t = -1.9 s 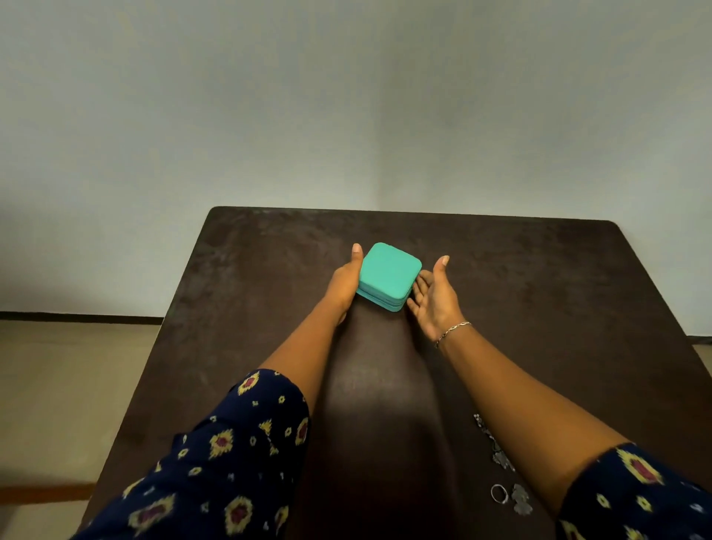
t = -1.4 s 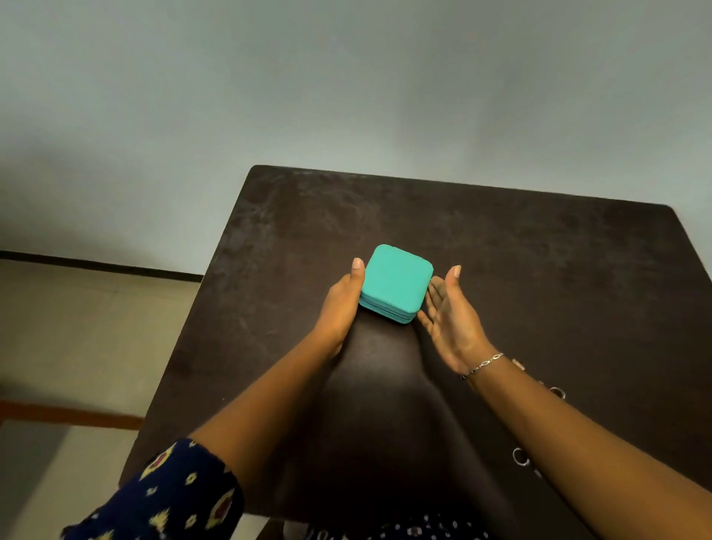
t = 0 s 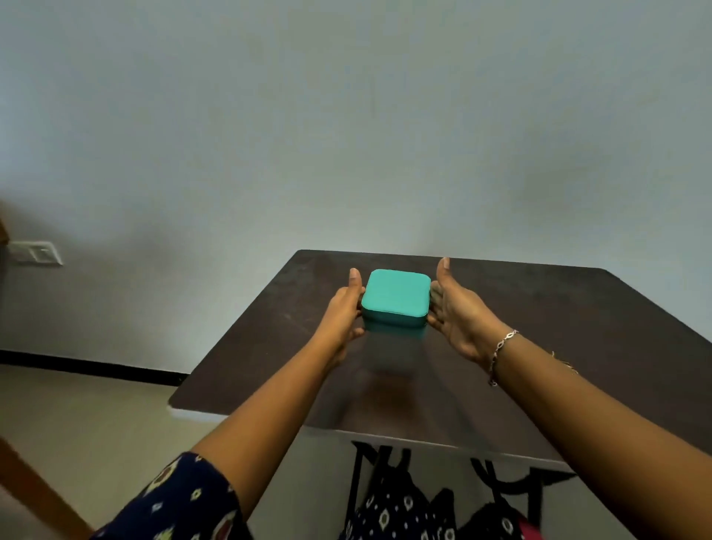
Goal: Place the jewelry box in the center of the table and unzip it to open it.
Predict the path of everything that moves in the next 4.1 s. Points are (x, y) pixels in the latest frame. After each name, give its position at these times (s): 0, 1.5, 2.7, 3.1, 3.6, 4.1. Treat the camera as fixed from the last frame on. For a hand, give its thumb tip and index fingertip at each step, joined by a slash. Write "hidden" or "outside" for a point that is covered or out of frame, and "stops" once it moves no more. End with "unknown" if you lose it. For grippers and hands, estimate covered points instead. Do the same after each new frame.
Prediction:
turquoise jewelry box: (396, 297) (374, 354) stops
left hand: (358, 269)/(373, 287) (348, 341)/(346, 337) (375, 373)/(362, 329) stops
right hand: (438, 261)/(409, 283) (418, 325)/(406, 339) (402, 338)/(389, 337) stops

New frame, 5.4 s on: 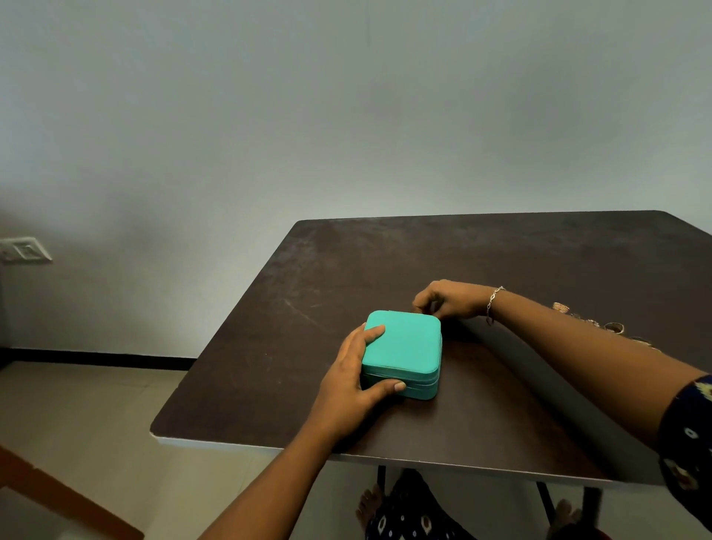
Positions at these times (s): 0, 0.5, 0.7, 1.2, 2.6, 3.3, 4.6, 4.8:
left hand: (402, 379)/(385, 323) (405, 378)/(383, 322) (404, 378)/(382, 322) (404, 375)/(380, 320) (411, 382)/(396, 384) (378, 381)/(360, 394) (350, 330)/(344, 335) (354, 322)/(349, 325)
right hand: (419, 324)/(417, 327) (441, 322)/(441, 322) (452, 326)/(451, 328) (462, 366)/(462, 368) (438, 342)/(444, 325) (411, 334)/(429, 305) stops

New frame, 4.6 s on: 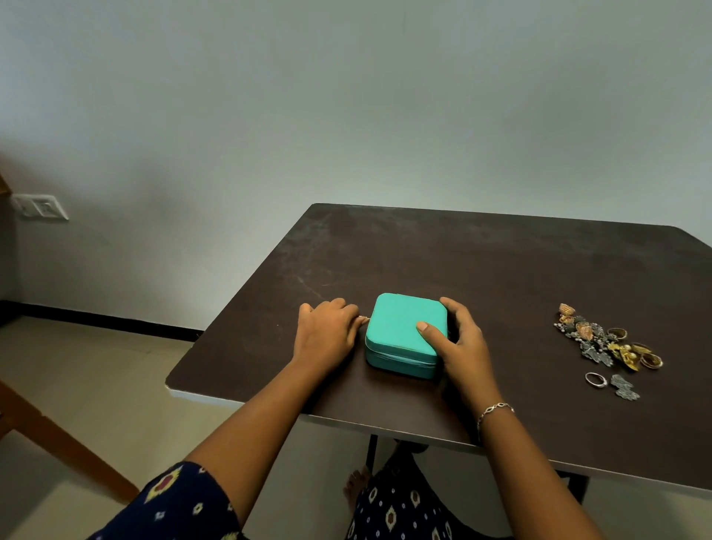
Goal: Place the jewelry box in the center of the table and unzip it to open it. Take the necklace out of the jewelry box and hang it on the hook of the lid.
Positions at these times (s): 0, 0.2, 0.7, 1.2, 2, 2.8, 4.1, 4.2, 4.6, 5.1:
turquoise jewelry box: (406, 334) (406, 334) (403, 335) (403, 335) (405, 334) (406, 323) (408, 320) stops
left hand: (361, 309)/(354, 314) (365, 302)/(359, 305) (365, 295)/(361, 294) (370, 290)/(374, 292) (406, 364)/(388, 294) (404, 366)/(382, 294) (407, 351)/(385, 296) (406, 347)/(383, 296) (402, 342)/(384, 296) (401, 340)/(385, 297)
right hand: (419, 322)/(438, 296) (420, 323)/(438, 296) (418, 323)/(436, 295) (417, 324)/(435, 296) (410, 361)/(423, 298) (443, 255)/(424, 275) (429, 328)/(420, 327) (422, 342)/(414, 339) (414, 352)/(412, 348) (415, 351)/(408, 352)

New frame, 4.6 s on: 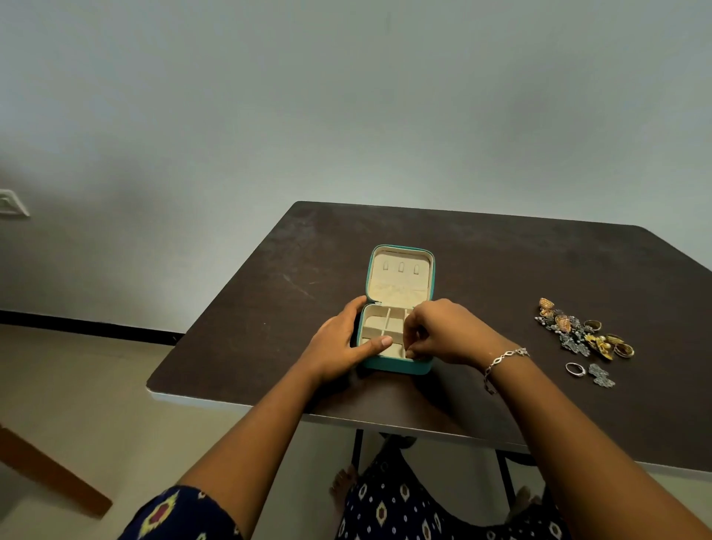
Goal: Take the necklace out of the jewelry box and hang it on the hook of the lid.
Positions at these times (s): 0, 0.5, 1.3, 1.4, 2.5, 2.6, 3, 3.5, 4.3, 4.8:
beaded gold necklace with pearl pendant: hidden hidden (407, 305) (406, 302) (395, 302) (395, 303) (402, 292) (409, 278) (412, 257) (431, 277)
left hand: (393, 338)/(373, 293) (393, 336)/(374, 294) (368, 290)/(368, 277) (372, 278)/(381, 278) (391, 274)/(396, 279) (390, 272)/(395, 278) (381, 259)/(390, 266) (375, 256)/(380, 264) (340, 272)/(342, 269) (360, 248)/(364, 246)
right hand: (405, 347)/(402, 343) (406, 346)/(399, 347) (408, 299)/(396, 295) (406, 291)/(396, 287) (416, 282)/(402, 271) (417, 284)/(403, 274) (422, 280)/(414, 275) (426, 272)/(422, 272) (481, 218)/(475, 218) (505, 294)/(505, 294)

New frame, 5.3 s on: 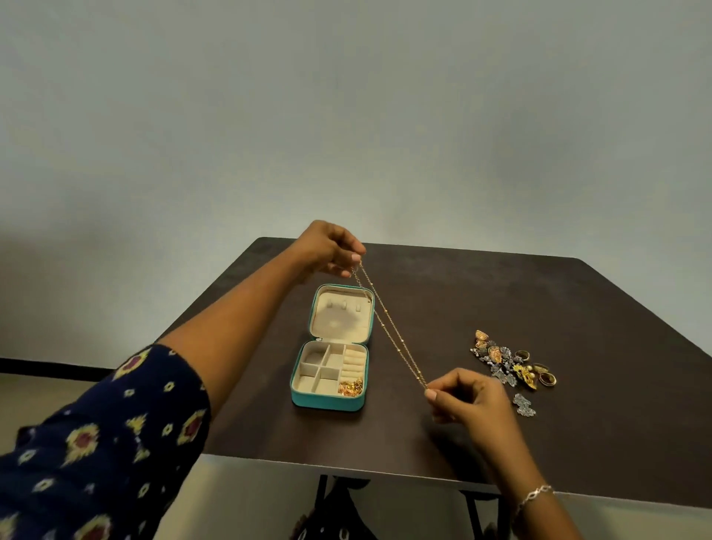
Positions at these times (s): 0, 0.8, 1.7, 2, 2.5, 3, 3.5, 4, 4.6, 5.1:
beaded gold necklace with pearl pendant: (392, 326) (409, 323) (419, 314) (410, 335) (370, 373) stops
thin gold chain necklace: (350, 387) (350, 387) (350, 387) (350, 387) (350, 387) (350, 381) (349, 375) (348, 368) (348, 358) (344, 345)
left hand: (350, 261)/(359, 255) (398, 292)/(403, 291) (404, 298)/(405, 297) (394, 285)/(390, 283) (340, 372)/(346, 369) (334, 374)/(344, 368) (331, 372)/(340, 366) (337, 361)/(348, 356) (342, 347)/(344, 345) (324, 324)/(327, 327)
right hand: (425, 396)/(427, 399) (392, 394)/(394, 400) (391, 386)/(393, 397) (395, 389)/(394, 397) (367, 376)/(364, 373) (339, 384)/(335, 378) (337, 377)/(339, 374) (347, 342)/(343, 351) (354, 325)/(348, 321) (365, 337)/(355, 331)

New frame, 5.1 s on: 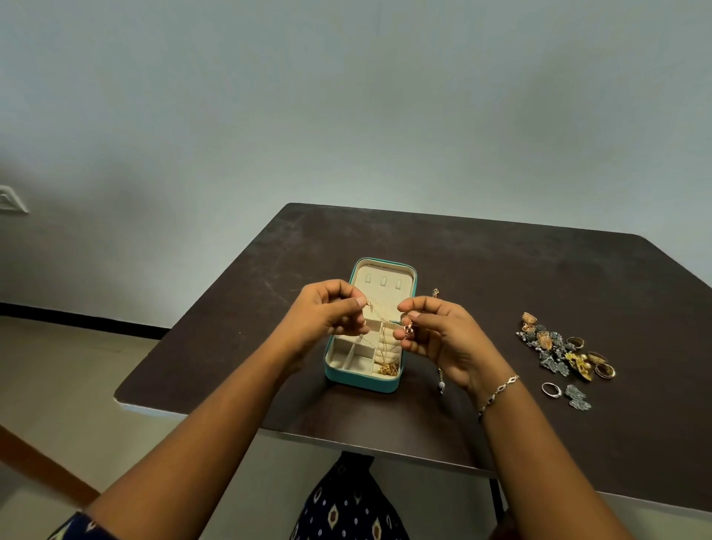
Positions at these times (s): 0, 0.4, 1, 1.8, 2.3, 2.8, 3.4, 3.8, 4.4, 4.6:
thin gold chain necklace: (385, 324) (377, 316) (369, 306) (384, 300) (384, 298) (387, 305) (381, 304) (381, 302) (372, 308) (368, 317)
left hand: (364, 301)/(367, 304) (350, 287)/(356, 291) (336, 272)/(337, 269) (363, 319)/(368, 308) (376, 305)/(372, 307) (373, 305)/(372, 305) (344, 271)/(351, 278) (346, 269)/(352, 275) (344, 273)/(344, 279) (346, 278)/(341, 281)
right hand: (406, 316)/(396, 310) (398, 339)/(391, 318) (407, 331)/(402, 314) (413, 292)/(400, 280) (412, 296)/(398, 286) (415, 302)/(402, 290) (422, 317)/(407, 307) (418, 324)/(400, 316) (412, 335)/(394, 327) (405, 341)/(386, 334)

